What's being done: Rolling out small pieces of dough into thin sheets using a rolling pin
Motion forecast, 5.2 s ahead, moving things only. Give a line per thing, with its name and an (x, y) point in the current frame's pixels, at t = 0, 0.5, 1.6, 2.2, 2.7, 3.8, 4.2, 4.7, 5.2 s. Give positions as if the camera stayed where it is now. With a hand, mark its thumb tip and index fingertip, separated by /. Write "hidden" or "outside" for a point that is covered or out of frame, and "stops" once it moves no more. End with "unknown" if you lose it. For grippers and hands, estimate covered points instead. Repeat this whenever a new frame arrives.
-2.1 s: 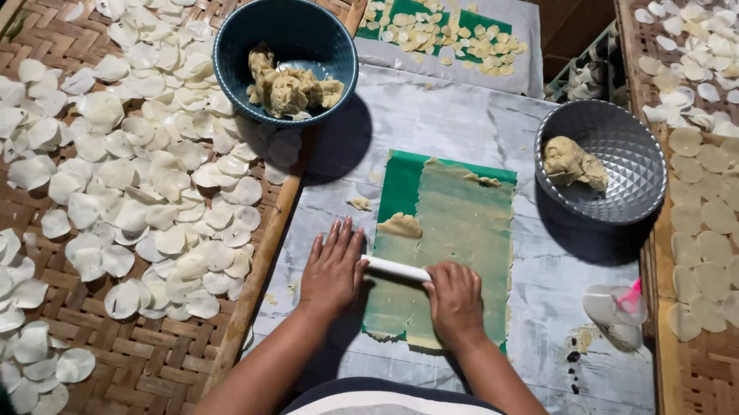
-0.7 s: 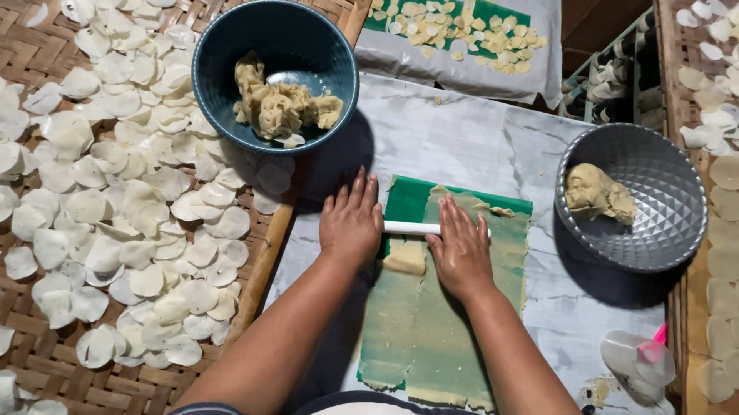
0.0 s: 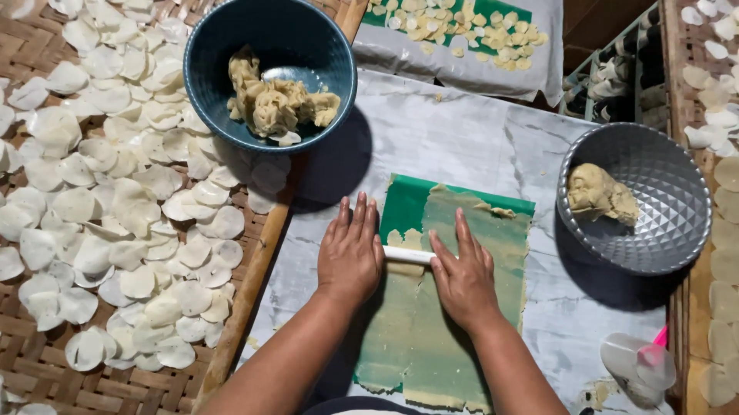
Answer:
white rolling pin: (409, 255) (413, 222) (404, 247) (404, 234) (403, 254) (405, 250) (414, 214) (408, 233) (408, 233)
left hand: (378, 239)/(372, 203) (388, 169)/(378, 133) (366, 222)/(354, 187) (377, 203)/(370, 163) (393, 228)/(389, 193) (383, 234)/(377, 201) (392, 179)/(384, 147) (355, 205)/(377, 170) (363, 245)/(394, 213)
right hand: (434, 258)/(430, 234) (434, 191)/(446, 157) (424, 234)/(420, 207) (419, 240)/(429, 223) (424, 273)/(424, 247) (431, 255)/(450, 225) (435, 193)/(460, 166) (367, 290)/(375, 225) (387, 301)/(380, 252)

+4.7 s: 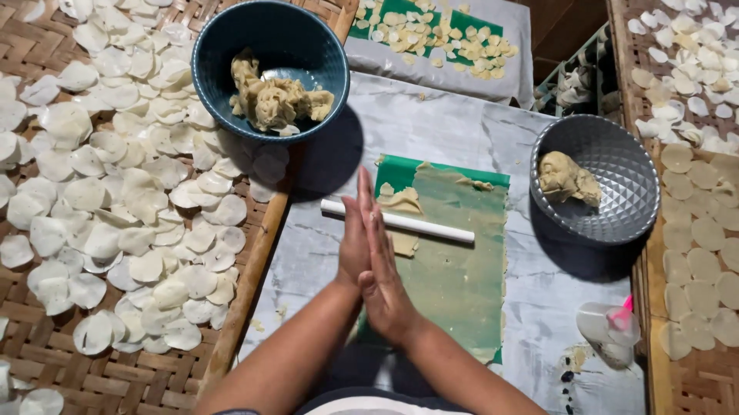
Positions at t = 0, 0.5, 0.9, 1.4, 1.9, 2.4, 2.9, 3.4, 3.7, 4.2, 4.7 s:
white rolling pin: (398, 221) (398, 221) (406, 230) (399, 251) (395, 262) (395, 245) (386, 237) (390, 220) (386, 242) (394, 250) (391, 273)
left hand: (349, 200)/(367, 170) (357, 237)/(385, 210) (368, 229)/(372, 211) (358, 228)/(350, 197) (358, 242)/(348, 204) (374, 206)/(361, 173) (369, 223)/(359, 195) (370, 190)/(357, 160) (364, 236)/(351, 203) (363, 208)/(351, 176) (355, 233)/(339, 200)
right hand: (364, 274)/(369, 216) (381, 287)/(374, 242) (438, 247)/(435, 229) (425, 264)/(434, 230) (424, 280)/(440, 245) (419, 234)/(439, 209) (414, 231)/(426, 206) (417, 194)/(439, 163) (411, 243)/(428, 214) (433, 222)/(447, 192) (433, 246)/(452, 223)

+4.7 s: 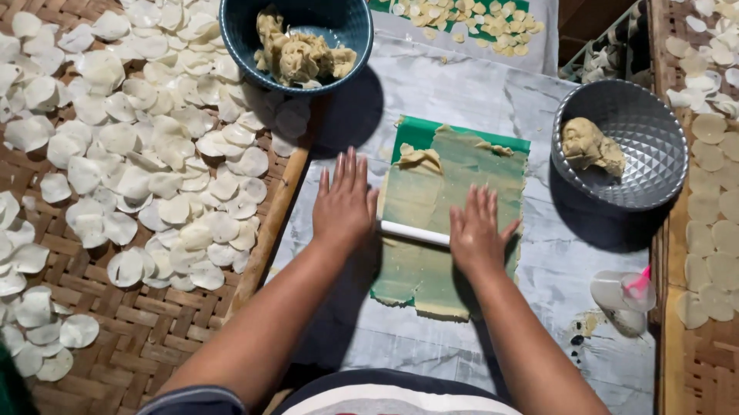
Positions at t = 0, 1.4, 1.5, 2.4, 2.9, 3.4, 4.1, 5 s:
white rolling pin: (410, 233) (394, 306) (389, 320) (431, 165) (425, 177) (420, 165) (420, 161) (422, 153)
left hand: (376, 191)/(362, 159) (364, 304)/(352, 266) (355, 325)/(351, 290) (393, 160)/(401, 147) (395, 177)/(388, 144) (393, 136)/(384, 110) (396, 124)/(385, 98) (401, 115)/(388, 89)
right hand: (453, 209)/(473, 187) (426, 318)/(440, 282) (427, 337)/(429, 302) (464, 179)/(456, 155) (444, 198)/(464, 164) (442, 155)/(465, 129) (441, 147)/(462, 119) (442, 133)/(463, 110)

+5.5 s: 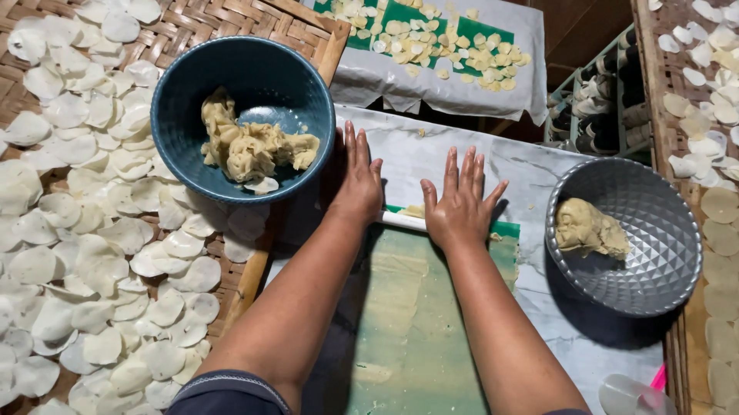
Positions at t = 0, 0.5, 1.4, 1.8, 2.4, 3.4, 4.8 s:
white rolling pin: (403, 220) (397, 239) (400, 213) (396, 236) (384, 290) (400, 238) (403, 230)
left hand: (379, 159)/(361, 136) (373, 203)/(355, 172) (379, 149)/(357, 124) (369, 195)/(351, 163) (359, 299)/(349, 261) (381, 196)/(366, 164) (377, 182)/(358, 154)
right hand: (423, 180)/(454, 151) (415, 223)/(444, 189) (422, 171)/(454, 143) (413, 218)/(448, 184) (407, 322)/(429, 284) (431, 211)/(454, 179) (440, 200)/(457, 172)

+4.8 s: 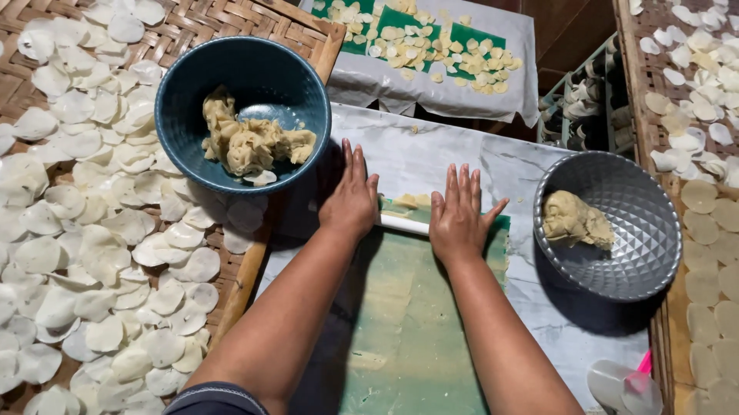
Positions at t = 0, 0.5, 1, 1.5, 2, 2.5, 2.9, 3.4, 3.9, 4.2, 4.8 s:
white rolling pin: (400, 224) (394, 223) (392, 219) (391, 206) (389, 235) (387, 273) (451, 275) (453, 262) (456, 265) (455, 243) (459, 216)
left hand: (374, 176)/(356, 150) (372, 173)/(354, 143) (371, 168)/(354, 139) (377, 145)/(357, 119) (366, 208)/(348, 176) (341, 268)/(349, 243) (426, 300)/(416, 258) (441, 250)/(424, 214) (435, 267)/(433, 224) (434, 239)/(433, 236) (441, 213)/(443, 198)
right hand: (436, 194)/(452, 167) (428, 192)/(445, 161) (424, 191)/(443, 161) (420, 165)/(448, 136) (414, 231)/(433, 199) (425, 300)/(420, 279) (467, 302)/(494, 270) (473, 257)/(493, 226) (469, 277)/(489, 241) (487, 263)/(489, 242) (484, 236)/(490, 209)

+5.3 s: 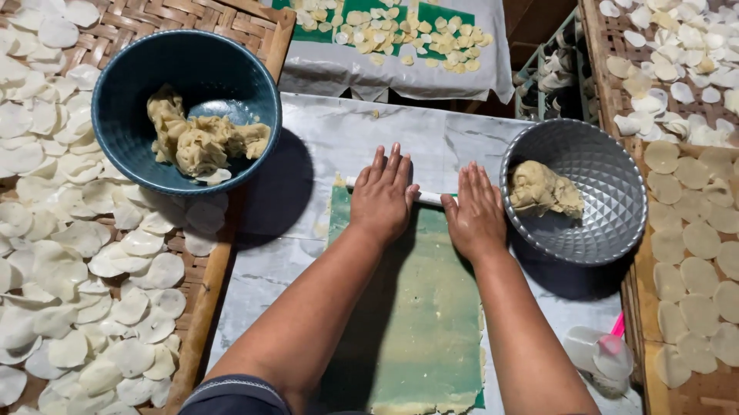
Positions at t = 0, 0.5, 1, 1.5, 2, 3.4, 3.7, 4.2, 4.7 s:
white rolling pin: (424, 196) (423, 193) (419, 195) (415, 216) (418, 190) (411, 249) (399, 243) (418, 206) (421, 195)
small scrap of dough: hidden hidden hidden (386, 176) hidden (404, 161) hidden hidden hidden
left hand: (418, 187)/(407, 157) (417, 178)/(404, 152) (412, 183)/(401, 157) (394, 218)/(398, 201) (400, 170)/(385, 140) (398, 167)/(403, 151) (434, 212)/(438, 205) (422, 173)/(416, 147) (414, 168)/(399, 138)
right hand: (443, 196)/(464, 172) (439, 192)/(465, 165) (432, 197)/(463, 168) (452, 237)/(448, 212) (439, 198)/(463, 165) (444, 271)/(440, 246) (438, 270)/(437, 255) (458, 229)/(452, 206) (436, 196)/(465, 168)

